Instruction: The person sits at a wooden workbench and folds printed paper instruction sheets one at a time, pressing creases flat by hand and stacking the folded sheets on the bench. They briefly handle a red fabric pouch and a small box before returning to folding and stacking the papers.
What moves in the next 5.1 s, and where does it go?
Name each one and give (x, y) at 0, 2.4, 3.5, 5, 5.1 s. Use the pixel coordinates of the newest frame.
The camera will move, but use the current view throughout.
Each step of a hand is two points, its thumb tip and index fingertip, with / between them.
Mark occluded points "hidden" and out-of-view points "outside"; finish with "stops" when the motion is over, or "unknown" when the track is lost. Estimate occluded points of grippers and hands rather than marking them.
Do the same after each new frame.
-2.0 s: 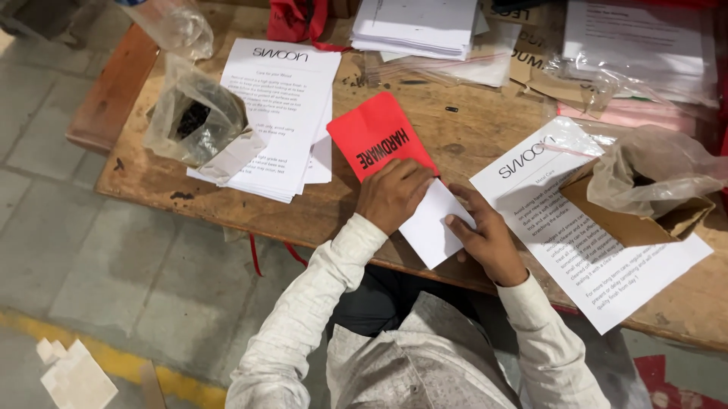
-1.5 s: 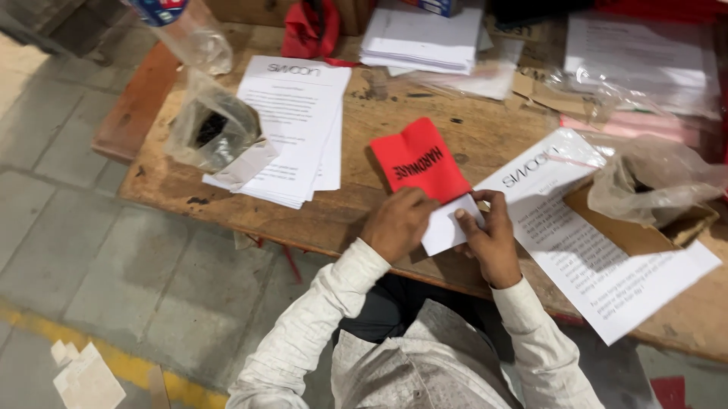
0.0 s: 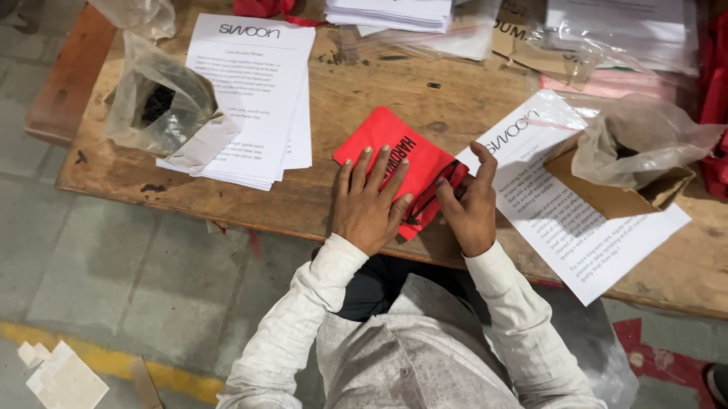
red HARDWARE fabric pouch: (400, 168) (390, 176) (383, 158) (401, 172) (401, 173)
folded white paper: hidden hidden (416, 183) (416, 204) (415, 203)
left hand: (409, 197)/(404, 160) outside (402, 185)/(397, 181) (411, 195)/(409, 183) (408, 193)/(408, 182)
right hand: (442, 183)/(475, 147) (421, 197)/(446, 167) (429, 186)/(447, 161) (429, 203)/(439, 161) (430, 201)/(440, 162)

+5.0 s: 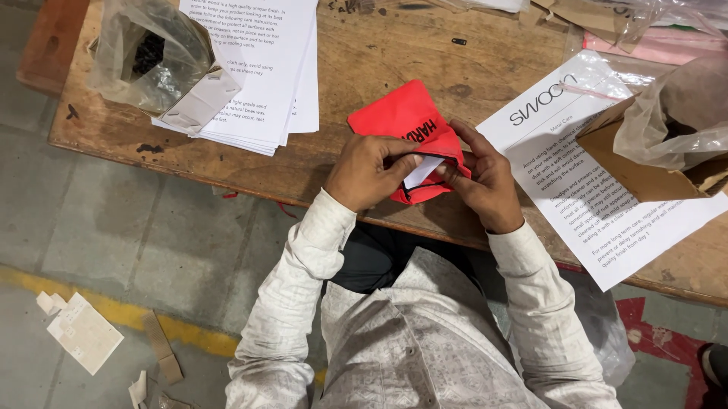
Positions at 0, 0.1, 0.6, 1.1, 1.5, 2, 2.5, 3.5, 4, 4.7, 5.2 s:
red HARDWARE fabric pouch: (407, 134) (407, 135) (405, 136) (409, 141) outside outside outside outside outside outside hidden
brown cardboard box with plastic bag liner: (662, 136) (662, 136) (662, 136) (662, 136) (662, 136) (662, 136) (662, 136) (662, 136) (662, 139) outside hidden
Swoon Metal Care instruction sheet: (594, 176) (594, 176) (594, 176) (594, 176) (594, 176) (594, 176) (594, 176) (606, 153) (571, 155) (514, 142) (488, 176)
left hand: (418, 161)/(416, 147) (415, 159)/(415, 145) (410, 150)/(411, 139) (419, 186)/(410, 192) (411, 187)/(402, 201) (417, 191)/(406, 204) (417, 192)/(408, 197) (522, 224)/(542, 175) (548, 212)/(561, 202) (456, 193)/(474, 191) (409, 209)/(412, 215)
right hand: (438, 169)/(451, 121) (440, 167)/(452, 122) (439, 167)/(452, 125) (451, 165)/(461, 125) outside outside (721, 226)/outside (626, 248)/(614, 232) (616, 198)/outside outside (551, 204)/(595, 148)

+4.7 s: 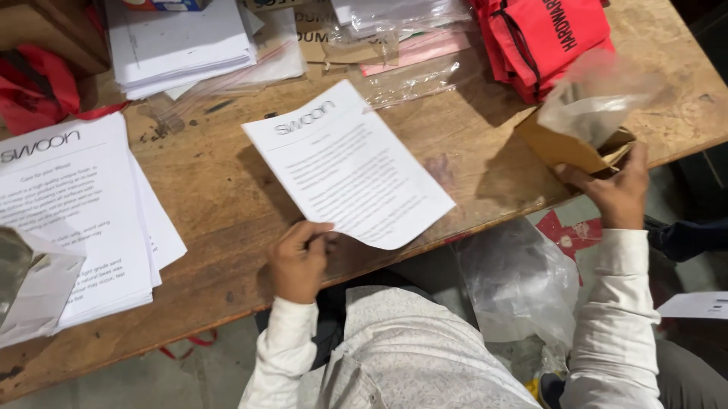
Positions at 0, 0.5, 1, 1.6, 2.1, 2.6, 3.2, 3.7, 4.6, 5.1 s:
Swoon Metal Care instruction sheet: (347, 168) (333, 210) (321, 205) (302, 168) (305, 178) (307, 179) (284, 171) (296, 175) (292, 191) (292, 191)
Swoon Care for your Wood instruction sheet: (63, 222) (63, 222) (63, 222) (63, 222) (63, 222) (63, 222) (55, 225) (48, 225) (22, 227) (31, 222)
left hand: (322, 234)/(333, 225) (289, 272)/(291, 277) (269, 285)/(267, 283) (125, 203)/(57, 187) (114, 193)/(45, 177) (127, 192)/(53, 169) (84, 142)/(62, 124) (79, 131)/(34, 123) (62, 170)/outside (80, 165)/outside
right hand: (558, 165)/(606, 146) (385, 205)/(394, 146) (339, 195)/(328, 166) (311, 159)/(306, 106) (308, 161)/(300, 108) (309, 162)/(302, 110) (271, 161)/(251, 110) (305, 161)/(296, 112) (298, 172)/(291, 105) (298, 171)/(290, 107)

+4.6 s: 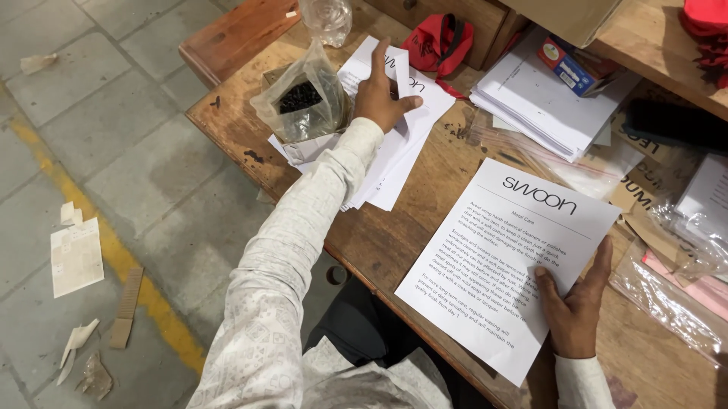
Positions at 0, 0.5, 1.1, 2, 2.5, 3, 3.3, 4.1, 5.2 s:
Swoon Metal Care instruction sheet: (506, 267) (508, 268) (514, 252) (520, 127) (472, 136) (494, 124) (473, 130) (423, 145) (427, 165)
Swoon Care for your Wood instruction sheet: (370, 108) (371, 108) (367, 109) (369, 115) (369, 116) (372, 108) (363, 110) (362, 98) (387, 120)
left hand: (420, 103)/(385, 38) (428, 109)/(391, 53) (389, 82)/(397, 60) (385, 101)/(394, 77) (392, 104)/(397, 74) (389, 126)/(392, 117) (387, 126)/(391, 115) (386, 123)/(409, 101) (317, 147)/(295, 144)
right hand: (539, 270)/(607, 236) (543, 272)/(603, 236) (545, 266)/(571, 234) (550, 142)/(549, 116) (508, 128)/(500, 108) (534, 117)/(526, 89) (507, 120)/(498, 100) (449, 124)/(439, 110) (425, 119)/(428, 119)

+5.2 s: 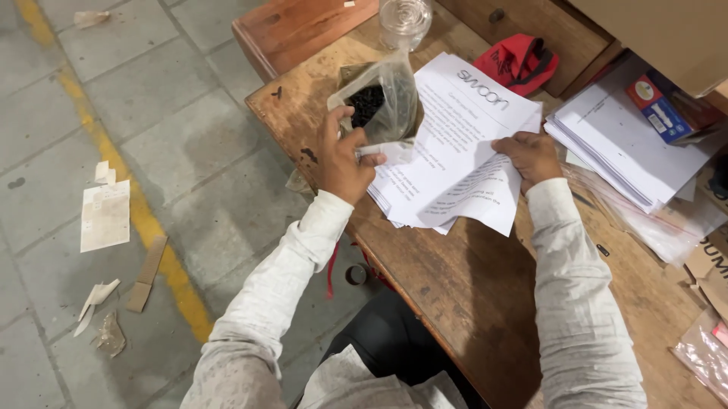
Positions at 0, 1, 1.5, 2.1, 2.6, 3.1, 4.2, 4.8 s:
Swoon Metal Care instruction sheet: (487, 193) (604, 268) (603, 235) (523, 300) (567, 320) (568, 316) hidden hidden
Swoon Care for your Wood instruction sheet: (453, 139) (535, 326) (543, 327) (582, 314) (566, 321) (560, 314) (554, 315) (564, 309)
left hand: (383, 158)/(362, 152) (529, 279)/(538, 212) (526, 257)/(529, 242) (525, 250)/(529, 204) (530, 244)/(533, 213) (530, 245)/(534, 217) (529, 242)/(547, 217) (556, 237)/(567, 200)

